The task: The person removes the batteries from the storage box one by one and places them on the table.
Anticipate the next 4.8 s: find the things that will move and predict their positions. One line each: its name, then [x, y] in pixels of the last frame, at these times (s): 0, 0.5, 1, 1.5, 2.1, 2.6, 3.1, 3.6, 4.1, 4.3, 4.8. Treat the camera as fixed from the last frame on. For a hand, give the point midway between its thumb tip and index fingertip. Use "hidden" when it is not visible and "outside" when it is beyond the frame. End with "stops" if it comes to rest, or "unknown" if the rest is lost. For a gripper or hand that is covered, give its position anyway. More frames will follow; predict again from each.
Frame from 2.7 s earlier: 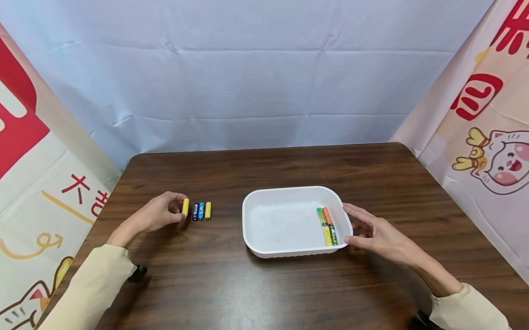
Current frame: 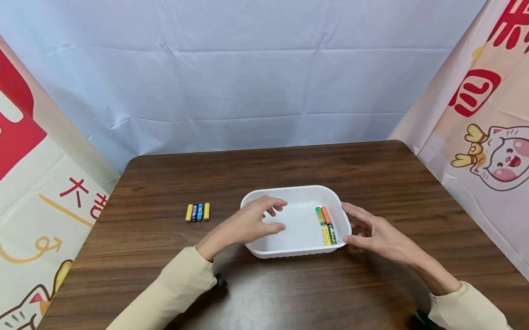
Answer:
yellow battery: [326, 236] [326, 236] [326, 236] [326, 236] [326, 235] [325, 234] [322, 222] [272, 191] [198, 187] [183, 195] [179, 208]
left hand: [291, 215] [322, 225] [332, 233] [333, 235] [333, 235] [332, 235] [326, 225] [278, 194] [206, 189] [192, 195] [187, 206]

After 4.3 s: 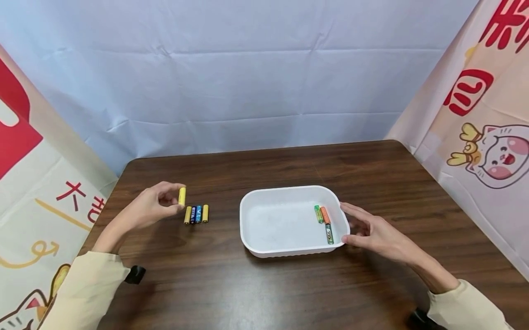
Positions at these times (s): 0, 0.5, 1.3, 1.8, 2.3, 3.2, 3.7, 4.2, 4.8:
yellow battery: [182, 196] [178, 210] [181, 214] stops
left hand: [190, 197] [186, 208] [189, 213] [190, 213] [187, 206] [248, 191] [299, 195] [321, 207] [324, 212]

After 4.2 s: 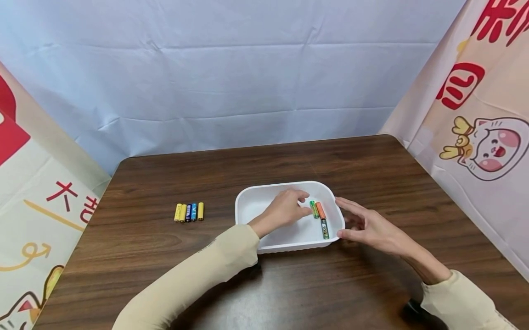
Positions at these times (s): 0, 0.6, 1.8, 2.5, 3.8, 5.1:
bright green battery: [314, 209] [314, 208] [313, 198] [284, 184] [164, 201] [169, 205]
left hand: [316, 203] [319, 208] [319, 207] [291, 187] [174, 204] [175, 207]

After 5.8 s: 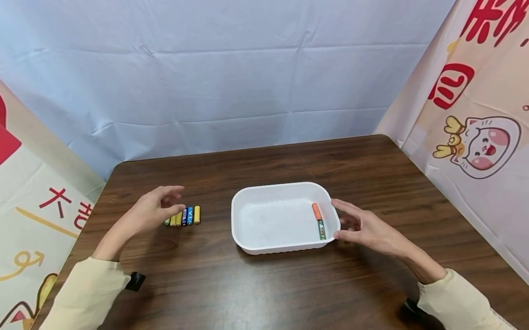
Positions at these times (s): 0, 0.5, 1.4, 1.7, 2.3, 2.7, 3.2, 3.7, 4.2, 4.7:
black and green battery: [322, 229] [322, 229] [322, 229] [322, 229] [323, 230] [322, 229] [323, 230] [320, 226] [299, 208] [216, 191]
left hand: [192, 197] [241, 195] [319, 221] [323, 226] [328, 230] [328, 233] [328, 231] [325, 232] [303, 211] [223, 194]

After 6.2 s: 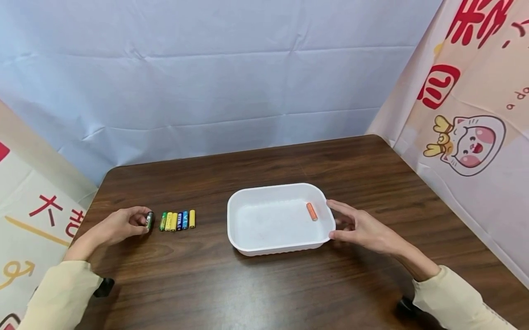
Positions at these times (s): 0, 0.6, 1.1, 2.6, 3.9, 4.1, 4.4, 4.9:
left hand: [157, 222] [162, 222] [160, 221] [221, 190] [314, 203] [315, 205] [318, 215] [316, 218]

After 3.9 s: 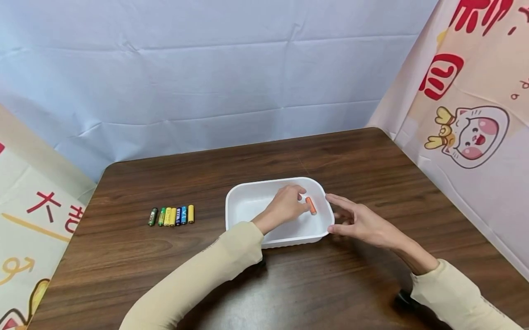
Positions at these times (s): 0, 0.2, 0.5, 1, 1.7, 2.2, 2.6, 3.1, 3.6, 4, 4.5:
orange battery: [311, 205] [311, 205] [311, 205] [312, 204] [290, 193] [244, 177] [198, 176] [149, 194] [138, 211] [141, 214] hidden
left hand: [312, 198] [313, 200] [317, 210] [315, 213] [295, 201] [252, 180] [206, 179] [158, 197] [147, 211] [150, 215] unknown

